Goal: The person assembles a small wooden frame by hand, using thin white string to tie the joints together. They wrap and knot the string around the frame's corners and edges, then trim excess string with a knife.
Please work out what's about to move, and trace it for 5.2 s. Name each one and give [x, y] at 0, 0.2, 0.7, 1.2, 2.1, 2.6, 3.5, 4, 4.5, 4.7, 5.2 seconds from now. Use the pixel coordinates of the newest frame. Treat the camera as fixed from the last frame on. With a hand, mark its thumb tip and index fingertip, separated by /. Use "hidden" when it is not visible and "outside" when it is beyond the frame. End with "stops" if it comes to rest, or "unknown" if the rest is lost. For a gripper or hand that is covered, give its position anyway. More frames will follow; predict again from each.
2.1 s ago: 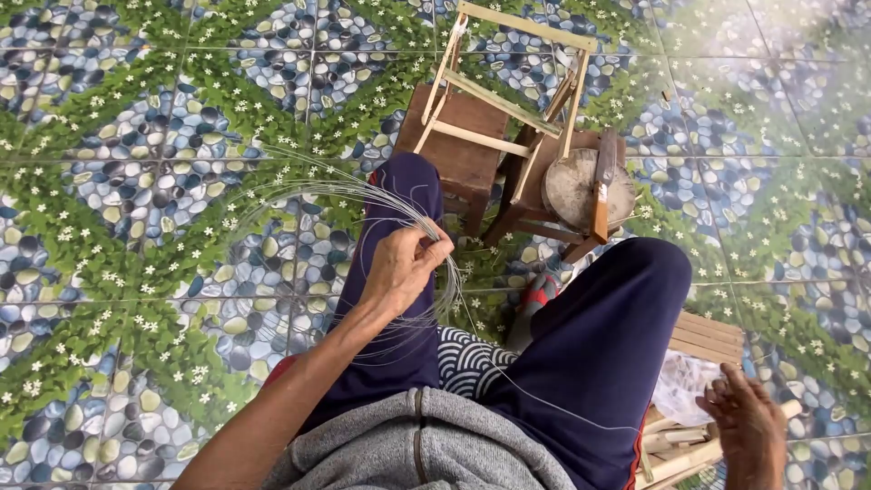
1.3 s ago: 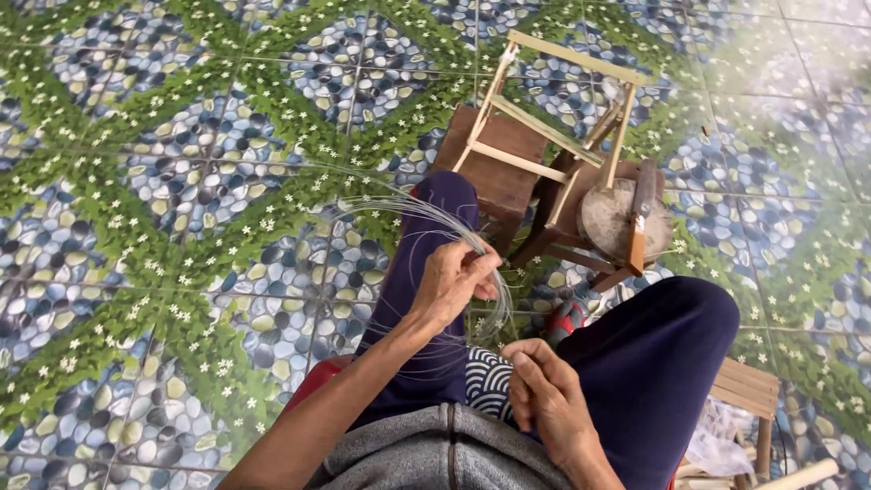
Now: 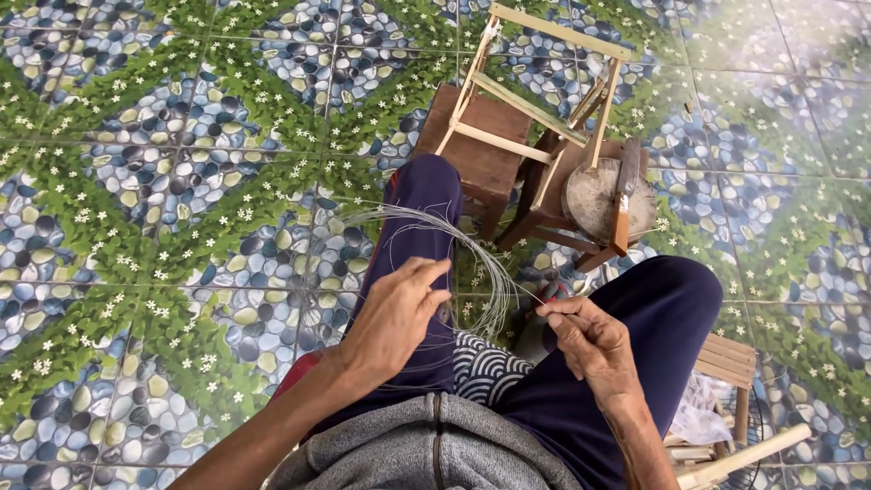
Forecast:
coil of thin silvery wire: [456, 259] [471, 302] [459, 320] [518, 263] [535, 261] [555, 273] [521, 312] [529, 324] [517, 317] [511, 316] [508, 313]
knife with wooden handle: [625, 197] [625, 197] [625, 197] [625, 197] [625, 197] [625, 197] [625, 197] [589, 244] [557, 320] [576, 266] [557, 255]
left hand: [445, 296]/[449, 261] [483, 283]/[521, 226] [483, 260]/[502, 273] [447, 205]/[447, 152] [479, 223]/[519, 199] [601, 206]/[644, 209] [553, 275]/[555, 276] [547, 268]/[548, 272] [536, 260]/[535, 255] [533, 265]/[535, 277] [539, 265]/[541, 268]
right hand: [552, 318]/[538, 315] [554, 312]/[538, 308] [568, 298]/[555, 297] [610, 219]/[586, 220] [635, 246]/[604, 246] [764, 245]/[734, 232] [630, 260]/[626, 253] [577, 284]/[590, 273] [547, 346]/[553, 339] [559, 305]/[558, 307] [545, 292]/[548, 293]

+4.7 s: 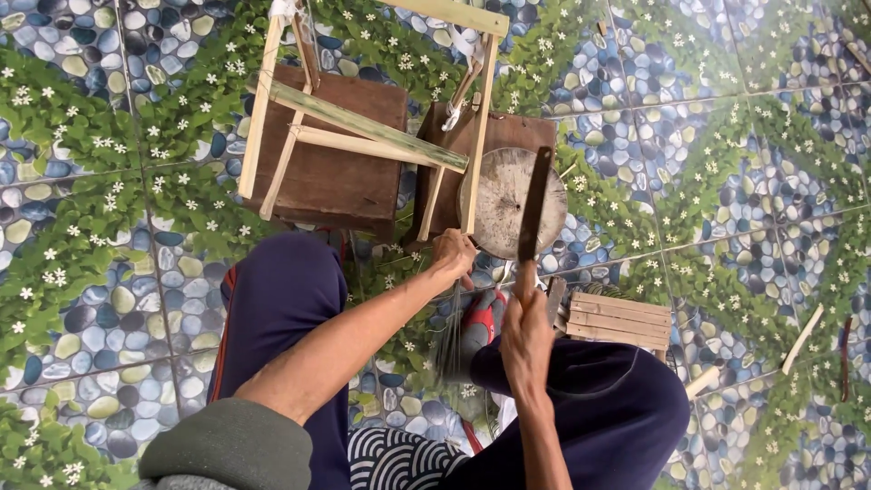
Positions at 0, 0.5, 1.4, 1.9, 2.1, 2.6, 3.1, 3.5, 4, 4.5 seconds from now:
coil of thin silvery wire: [452, 333] [447, 330] [447, 338] [447, 339] [447, 336] [448, 336] [453, 335] [441, 363] [441, 359] [444, 355]
knife with wooden handle: [533, 225] [496, 220] [497, 229] [542, 211] [546, 206] [535, 187] [525, 179] [530, 163] stops
left hand: [466, 250]/[473, 268] [475, 249]/[479, 252] [478, 248]/[474, 250] [475, 244]/[475, 248] [476, 243]/[475, 247] [479, 246]/[477, 252] [475, 273]/[483, 273] [477, 297]/[482, 287] [485, 301]/[483, 289] [489, 296]/[488, 290]
right hand: [517, 300]/[516, 303] [491, 285]/[496, 286] [488, 290]/[495, 293] [511, 278]/[514, 286] [512, 276]/[516, 282] [519, 241]/[525, 244] [526, 248]/[522, 242] [505, 290]/[506, 287] [499, 300]/[499, 291] [496, 283]/[496, 286]

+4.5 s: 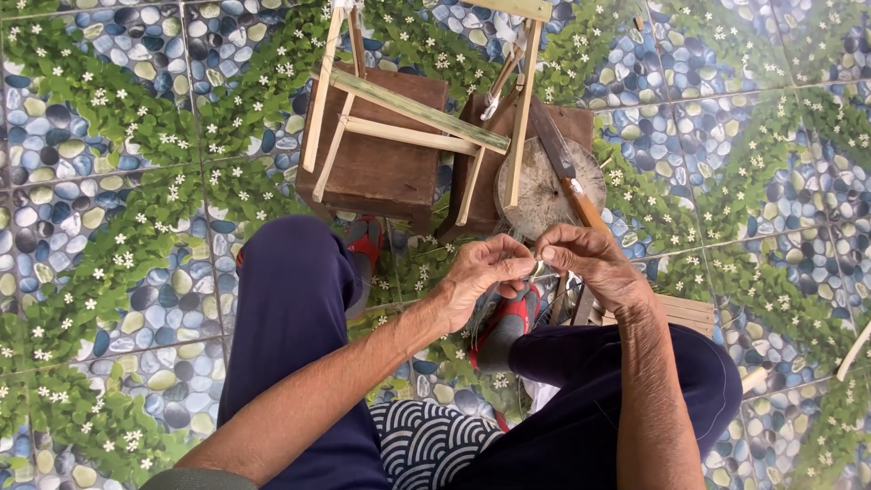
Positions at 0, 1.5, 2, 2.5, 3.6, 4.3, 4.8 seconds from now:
cut strand of thin wire: hidden outside [848, 372] hidden hidden hidden hidden
left hand: [532, 263]/[530, 259] [657, 207]/[683, 175] outside outside unknown
right hand: [539, 250]/[539, 255] [631, 256]/[582, 249] [242, 153]/[274, 200] unknown

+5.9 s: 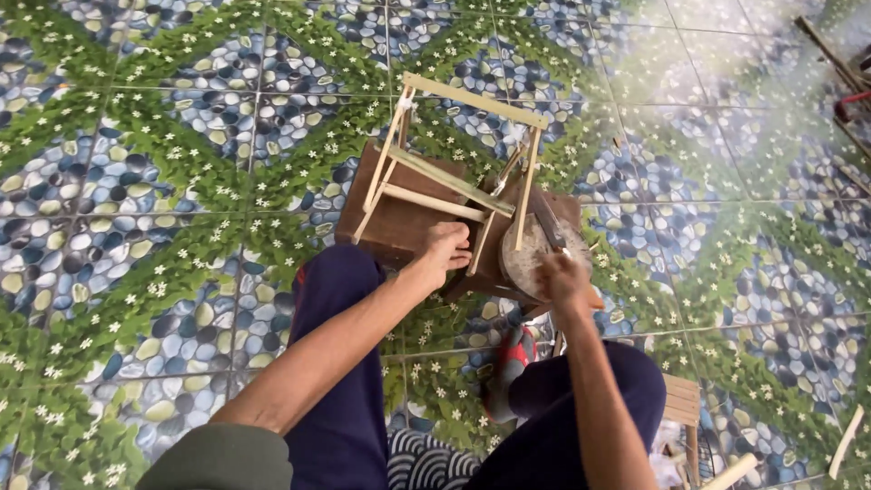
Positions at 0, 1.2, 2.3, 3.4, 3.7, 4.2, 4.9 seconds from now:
small wooden frame: [453, 174] [442, 214] [442, 216] [444, 216] [446, 217] [444, 220] [442, 214]
cut strand of thin wire: [504, 259] [485, 274] [502, 269] [510, 271] [510, 264] [508, 263] [497, 254]
left hand: [468, 228]/[463, 229] [482, 245]/[482, 249] [491, 241]/[489, 245] [510, 259]/[493, 246] [505, 257]/[490, 246] [505, 260]/[492, 251] [491, 244]/[490, 247]
right hand: [542, 257]/[542, 260] [460, 290]/[465, 277] [513, 260]/[509, 261] [516, 260]/[513, 261] [515, 261]/[512, 260] [516, 260]/[513, 259] [492, 256]/[492, 255]

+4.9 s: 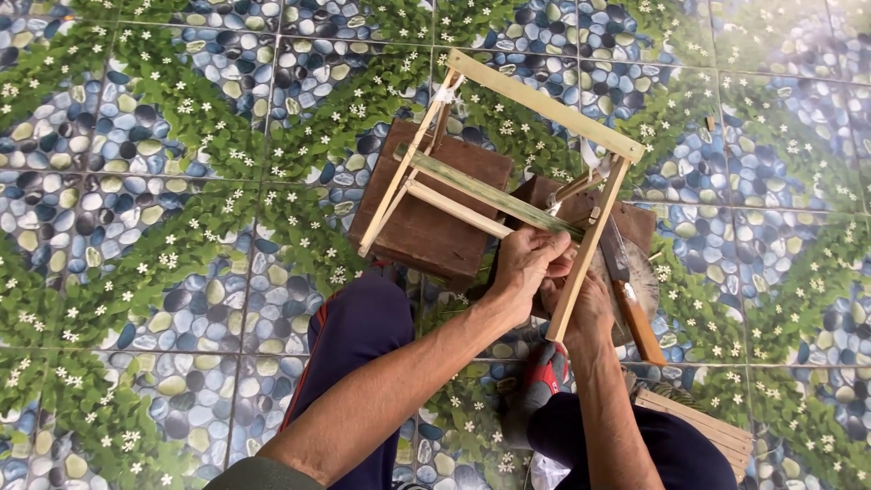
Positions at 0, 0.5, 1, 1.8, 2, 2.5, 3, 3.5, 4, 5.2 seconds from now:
cut strand of thin wire: [572, 252] [576, 246] [578, 245] [577, 246] [578, 244] [577, 245] [578, 245] [583, 221] [583, 223] [597, 237]
right hand: [561, 256]/[561, 255] [564, 249]/[566, 250] [564, 246]/[567, 257] [559, 258]/[553, 260] [559, 254]/[553, 259] [563, 270]/[557, 279] [565, 253]/[566, 261] [594, 180]/[600, 177] [594, 182]/[592, 181] [624, 233]/[628, 234]

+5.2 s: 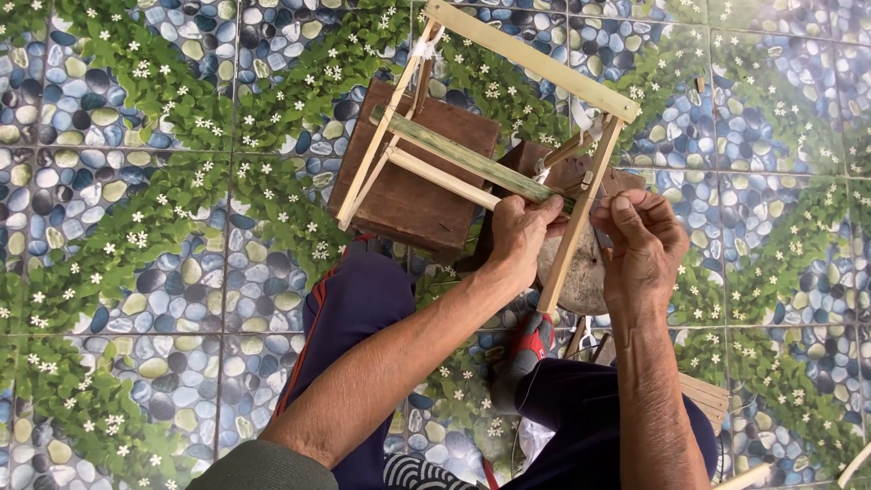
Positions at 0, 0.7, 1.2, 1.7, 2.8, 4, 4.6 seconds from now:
cut strand of thin wire: [588, 204] [577, 221] [577, 222] [580, 224] [567, 190] [555, 201] [559, 199]
right hand: [617, 199]/[621, 200] [583, 243]/[573, 242] [595, 236]/[579, 233] [595, 236]/[586, 237] [575, 155]/[568, 164] [550, 171]/[565, 174] [554, 173]/[558, 180]

